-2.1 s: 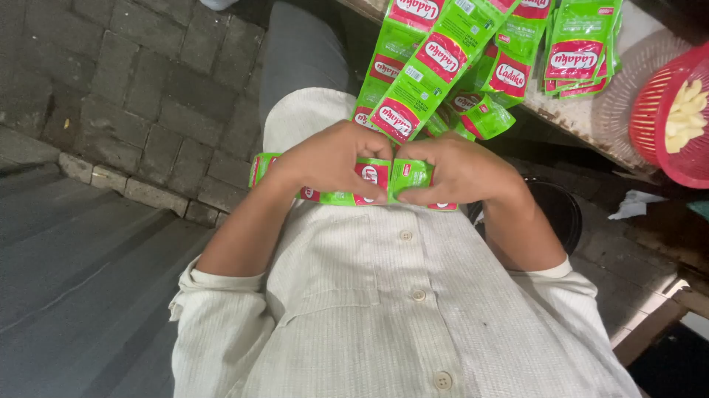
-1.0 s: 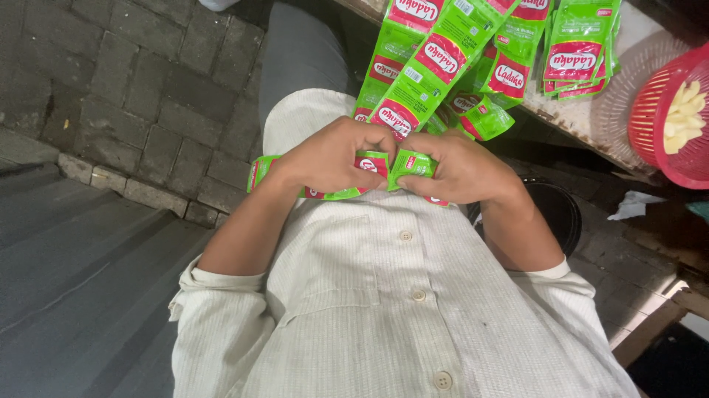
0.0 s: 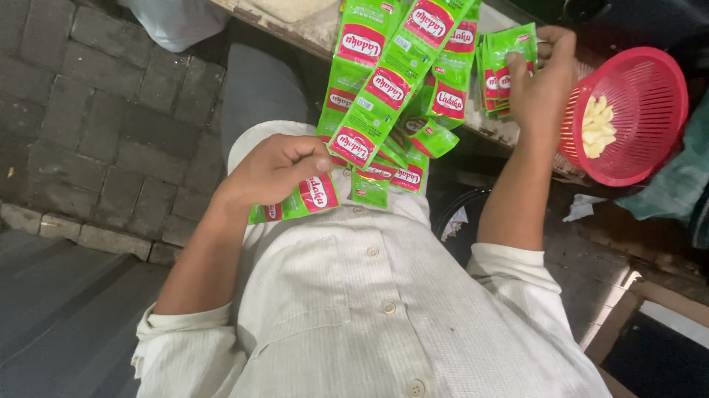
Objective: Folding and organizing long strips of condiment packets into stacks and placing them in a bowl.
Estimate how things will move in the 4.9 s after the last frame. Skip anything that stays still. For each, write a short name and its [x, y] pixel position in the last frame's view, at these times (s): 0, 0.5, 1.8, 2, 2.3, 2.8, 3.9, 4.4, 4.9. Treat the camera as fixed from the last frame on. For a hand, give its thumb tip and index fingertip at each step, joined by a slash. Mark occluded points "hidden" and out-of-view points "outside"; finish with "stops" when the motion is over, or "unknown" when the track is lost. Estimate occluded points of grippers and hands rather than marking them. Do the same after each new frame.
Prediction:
stack of green Ladaku packets: [506, 75] [503, 63] [508, 68] [505, 73] [505, 78] [518, 66] [512, 34] [531, 47] [571, 110]
short strip of green packets: [294, 201] [302, 203] [262, 189] [264, 188] [262, 187] [276, 171] [275, 177] [275, 177] [334, 198]
left hand: [330, 158]/[319, 179] [346, 168]/[330, 183] [301, 145]/[297, 152] [300, 142]/[299, 147] [299, 138]/[298, 147] [308, 131]/[308, 127] [294, 132]/[291, 143] [294, 132]/[291, 143] [379, 139]/[377, 125]
right hand: [515, 54]/[539, 38] [468, 80]/[509, 41] [476, 96]/[527, 56] [514, 77]/[533, 60] [491, 98]/[539, 54] [513, 78]/[543, 45] [507, 93]/[498, 42] [511, 99]/[509, 56] [555, 110]/[571, 61]

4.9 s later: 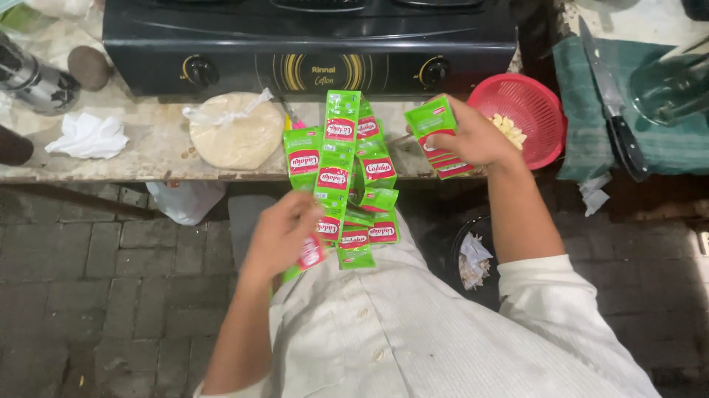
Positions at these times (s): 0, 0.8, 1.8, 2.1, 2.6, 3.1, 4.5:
stack of green Ladaku packets: [439, 137] [370, 183] [355, 199] [365, 186] [352, 197] [521, 98] [491, 123]
short strip of green packets: [301, 260] [291, 200] [291, 200] [291, 200] [291, 200] [266, 216] [264, 254]
left hand: [321, 210]/[319, 202] [399, 216]/[392, 181] [360, 221]/[337, 182] [381, 230]/[322, 172] [372, 220]/[330, 181] [277, 228]/[252, 211] [273, 229]/[264, 216]
right hand: [432, 141]/[424, 111] [372, 164]/[368, 138] [351, 196]/[359, 152] [361, 185]/[381, 140] [356, 180]/[356, 155] [516, 95]/[520, 67] [476, 135]/[482, 120]

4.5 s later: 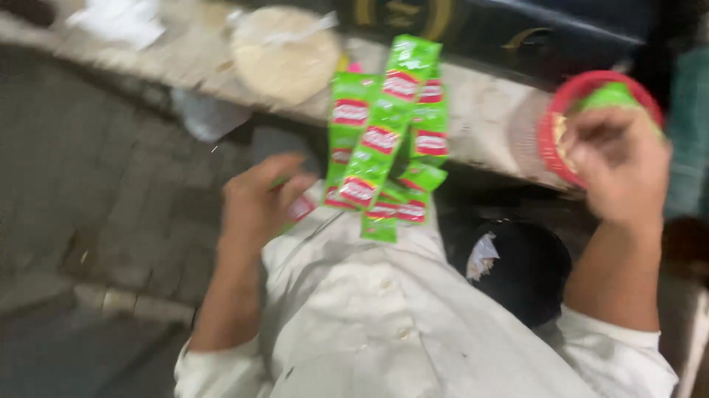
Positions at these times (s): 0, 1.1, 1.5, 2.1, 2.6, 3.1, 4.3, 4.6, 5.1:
short strip of green packets: [295, 206] [324, 234] [321, 251] [321, 252] [322, 249] [322, 250] [311, 236] [317, 236] [339, 221]
single green Ladaku packet: hidden hidden hidden hidden hidden [389, 245] [612, 124] [593, 128] [593, 128]
left hand: [307, 178]/[301, 162] [357, 227]/[356, 222] [350, 233]/[355, 239] [352, 231]/[356, 238] [352, 252]/[354, 240] [355, 249]/[358, 238] [343, 242]/[342, 240] [349, 226]/[352, 224] [354, 223]/[350, 193]
right hand: [571, 141]/[587, 125] [368, 230]/[357, 214] [363, 239]/[352, 235] [363, 239]/[358, 240] [371, 252]/[357, 237] [372, 251]/[356, 236] [623, 129]/[636, 99] [613, 114]/[630, 101] [369, 211]/[366, 196]

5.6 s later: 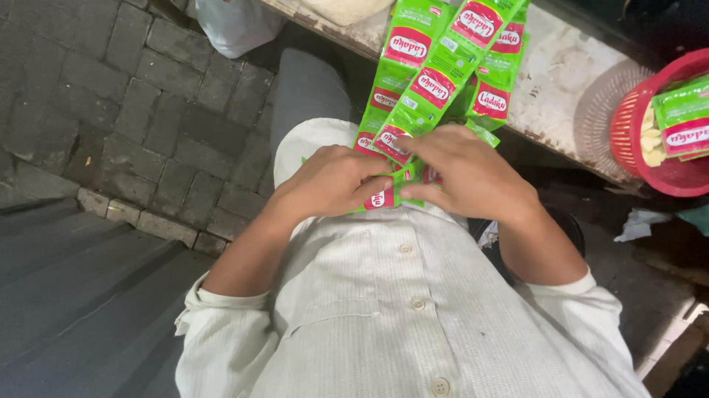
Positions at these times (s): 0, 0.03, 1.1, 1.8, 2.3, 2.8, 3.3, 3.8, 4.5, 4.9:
short strip of green packets: [374, 195] [376, 195] [374, 201] [331, 198] [337, 197] [343, 192] [380, 183] [380, 186] [378, 199] [383, 196]
single green Ladaku packet: hidden hidden [420, 201] [454, 182] [698, 116] [692, 113] [681, 122] stops
left hand: [385, 183]/[381, 185] [386, 183]/[380, 187] [385, 209]/[395, 188] [361, 200]/[363, 175] [366, 198]/[367, 190] [374, 192]/[370, 188] [397, 147]/[394, 141] [379, 178]/[383, 171] [386, 177]/[394, 176] [380, 212]/[390, 180]
right hand: [402, 194]/[400, 145] [400, 194]/[398, 154] [406, 201]/[384, 180] [445, 179]/[442, 152] outside [681, 122]/outside [396, 177]/[400, 136] [409, 176]/[426, 118] [396, 179]/[386, 178] [407, 204]/[398, 183]

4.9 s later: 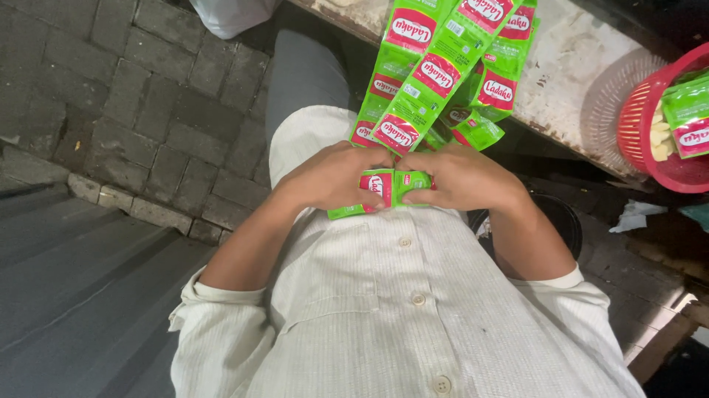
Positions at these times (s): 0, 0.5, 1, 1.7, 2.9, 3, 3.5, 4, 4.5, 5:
short strip of green packets: [382, 190] [361, 188] [414, 196] [459, 180] hidden hidden hidden hidden hidden hidden
long strip of green packets: [438, 73] [438, 73] [438, 73] [438, 73] [449, 59] [454, 60] [460, 93] [465, 103] stops
left hand: [379, 207]/[390, 174] [379, 202]/[384, 179] [415, 222]/[424, 179] [429, 232]/[417, 161] [394, 143]/[394, 107] [383, 143]/[393, 109] [327, 153]/[357, 140] [378, 168]/[385, 167] [390, 168]/[393, 175] [390, 191]/[381, 178]
right hand: [407, 199]/[399, 176] [413, 191]/[407, 170] [415, 175]/[397, 166] [475, 177]/[452, 155] [480, 130]/[484, 98] [461, 132]/[454, 96] [401, 150]/[405, 139] [392, 171]/[388, 165] [394, 175]/[387, 173] [395, 178]/[391, 171]

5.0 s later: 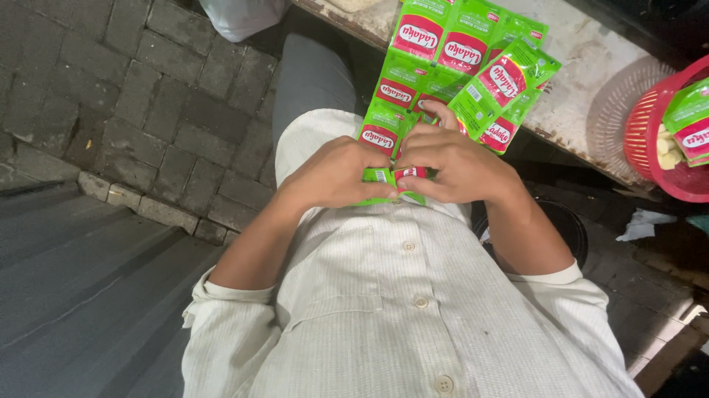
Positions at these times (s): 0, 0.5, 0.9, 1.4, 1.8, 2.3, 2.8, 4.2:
long strip of green packets: [471, 111] [473, 112] [482, 120] [488, 117] [512, 103] [483, 108] [525, 94] [487, 106]
single green Ladaku packet: hidden hidden hidden [365, 178] [340, 170] [369, 143] [492, 123] outside
left hand: [393, 193]/[384, 181] [403, 185]/[397, 189] [401, 197]/[381, 190] [397, 178]/[394, 175] [373, 176]/[360, 169] [362, 162]/[371, 129] [451, 141]/[444, 109] [440, 110]/[436, 93]
right hand: [399, 181]/[394, 173] [401, 178]/[394, 167] [401, 194]/[402, 164] [405, 183]/[417, 156] [429, 165]/[455, 137] [385, 165]/[384, 107] [481, 153]/[516, 91] outside

